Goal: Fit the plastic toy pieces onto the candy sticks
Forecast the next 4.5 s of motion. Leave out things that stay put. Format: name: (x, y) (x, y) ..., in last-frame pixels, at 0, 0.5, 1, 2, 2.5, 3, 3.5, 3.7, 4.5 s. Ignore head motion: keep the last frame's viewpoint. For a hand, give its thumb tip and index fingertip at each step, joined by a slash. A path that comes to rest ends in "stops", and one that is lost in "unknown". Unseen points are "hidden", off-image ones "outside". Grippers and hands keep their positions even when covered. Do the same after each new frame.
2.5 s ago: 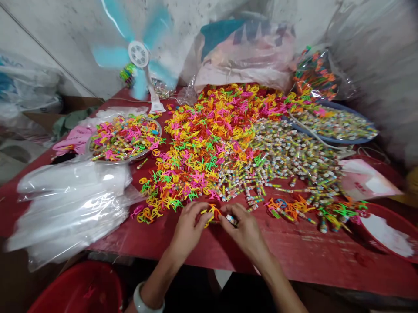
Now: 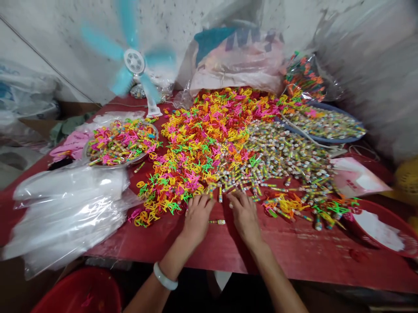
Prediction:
pink toy bicycle with yellow wheels: hidden hidden (207, 208) (210, 214) (214, 216) (216, 219) (215, 217) (216, 216) (212, 218)
candy stick: hidden (223, 203) (235, 207) (229, 216) (220, 221) (221, 223) (221, 222) (220, 221) (214, 226)
left hand: (206, 208)/(217, 201) (202, 213)/(210, 214) (202, 207)/(199, 201) (212, 212)/(210, 213) (213, 214)/(212, 220) (214, 218)/(213, 223) (213, 216)/(214, 222) (213, 217)/(213, 223) (205, 218)/(205, 224)
right hand: (233, 203)/(225, 196) (219, 199)/(213, 188) (235, 203)/(230, 196) (223, 219)/(219, 217) (218, 223)/(213, 224) (220, 223)/(221, 236) (220, 222)/(217, 230) (219, 223)/(215, 223) (216, 233)/(208, 225)

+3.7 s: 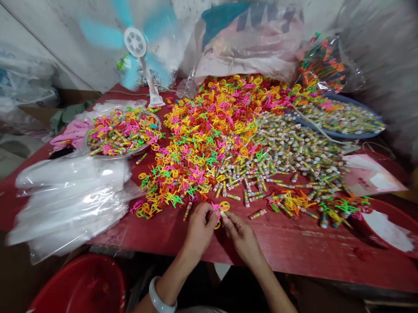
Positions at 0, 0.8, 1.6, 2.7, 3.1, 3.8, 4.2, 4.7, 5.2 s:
candy stick: (223, 216) (216, 221) (217, 223) hidden hidden hidden hidden hidden hidden
candy stick: hidden hidden hidden hidden (222, 203) (223, 206) (221, 211) (219, 211) (217, 213)
left hand: (216, 212)/(216, 218) (208, 213)/(207, 219) (211, 214)/(209, 221) (197, 211)/(207, 200) (201, 207)/(201, 202) (204, 202)/(206, 199) (212, 208)/(212, 210) (211, 208)/(211, 211) (208, 212)/(207, 218)
right hand: (222, 218)/(217, 218) (219, 228)/(210, 219) (218, 228)/(212, 220) (217, 207)/(212, 206) (223, 205)/(219, 202) (224, 210)/(219, 203) (224, 215)/(219, 210) (225, 217)/(216, 211) (221, 221)/(214, 214)

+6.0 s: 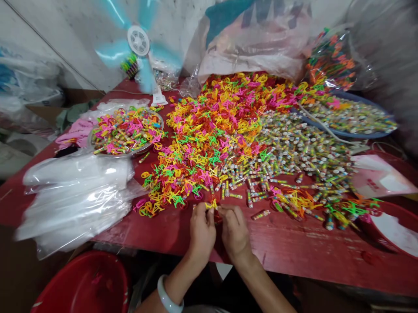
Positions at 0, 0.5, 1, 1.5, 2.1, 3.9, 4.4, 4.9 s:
yellow toy bicycle with red wheels: (212, 208) (215, 213) (222, 209) (214, 211) (219, 215) hidden hidden hidden
candy stick: (219, 209) (225, 214) (232, 213) (232, 219) (224, 217) hidden hidden hidden
candy stick: hidden hidden hidden hidden hidden (230, 210) (232, 217) (220, 209)
left hand: (210, 209)/(212, 213) (217, 211)/(215, 215) (218, 213)/(221, 206) (218, 206)/(215, 210) (217, 210)/(213, 218) (193, 199)/(188, 192) (185, 199)/(186, 197) (204, 215)/(201, 204)
right hand: (224, 213)/(216, 212) (227, 215)/(223, 213) (229, 214)/(227, 204) (231, 224)/(229, 215) (227, 218)/(225, 222) (231, 214)/(229, 209) (221, 213)/(219, 217) (206, 205)/(209, 211)

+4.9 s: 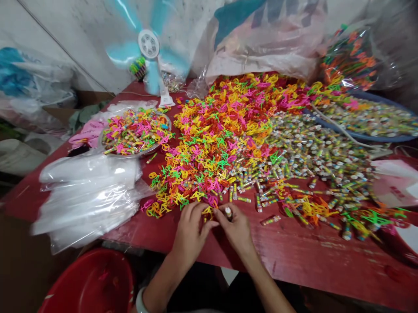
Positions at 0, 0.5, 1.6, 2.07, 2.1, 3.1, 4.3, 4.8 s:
yellow toy bicycle with pink wheels: (209, 210) (217, 211) (221, 212) (219, 212) (218, 211) (224, 210) hidden hidden
candy stick: (228, 212) (233, 216) (226, 220) (221, 223) (220, 222) (228, 220) hidden hidden
pink and red toy piece: hidden hidden hidden hidden hidden hidden (221, 232) (202, 223)
left hand: (212, 219)/(208, 207) (217, 215)/(216, 214) (217, 213)/(216, 222) (214, 214)/(214, 220) (214, 214)/(214, 220) (218, 212)/(218, 216) (203, 195)/(200, 186) (185, 214)/(191, 208)
right hand: (214, 208)/(217, 214) (230, 217)/(227, 219) (226, 222)/(223, 219) (224, 227)/(218, 224) (223, 226)/(218, 223) (229, 226)/(227, 221) (228, 231)/(224, 222) (204, 225)/(201, 224)

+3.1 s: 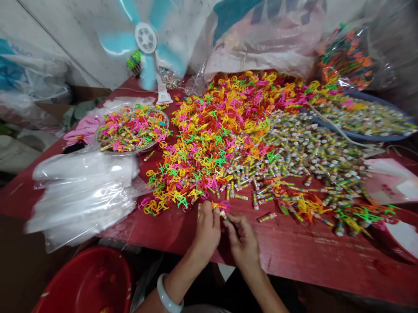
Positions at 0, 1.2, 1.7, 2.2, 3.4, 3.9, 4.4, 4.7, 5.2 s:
pink and red toy piece: hidden (217, 229) (198, 220) hidden hidden hidden hidden hidden hidden
green and yellow toy bicycle: hidden hidden hidden hidden hidden hidden hidden (163, 202) (184, 212)
left hand: (215, 209)/(215, 213) (200, 192)/(197, 183) (182, 211)/(188, 205) (171, 222)/(174, 211) unknown
right hand: (225, 223)/(223, 218) (224, 228)/(220, 219) (201, 222)/(198, 221) (171, 224)/(161, 213) (176, 208)/(171, 208) (149, 229)/(135, 221) (157, 205)/(151, 201) (172, 195)/(169, 191) (196, 206)/(195, 204)

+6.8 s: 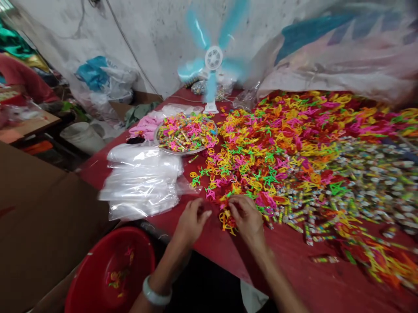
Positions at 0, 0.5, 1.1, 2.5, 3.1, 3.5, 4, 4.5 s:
pink toy bicycle with yellow and red wheels: hidden hidden hidden (267, 237) (275, 243) stops
candy stick: hidden hidden hidden (331, 260) (281, 253) (282, 254) (279, 251) (278, 249)
left hand: (207, 212)/(205, 201) (206, 197)/(210, 199) (214, 201)/(216, 199) (273, 236)/(267, 240) (278, 242)/(270, 247) (277, 242)/(269, 247) (269, 238)/(264, 245) (267, 238)/(266, 248)
right hand: (232, 204)/(228, 203) (245, 208)/(241, 208) (251, 203)/(243, 197) (324, 256)/(329, 251) (286, 261)/(277, 253) (287, 254)/(276, 258) (285, 251)/(277, 262) (285, 252)/(270, 248)

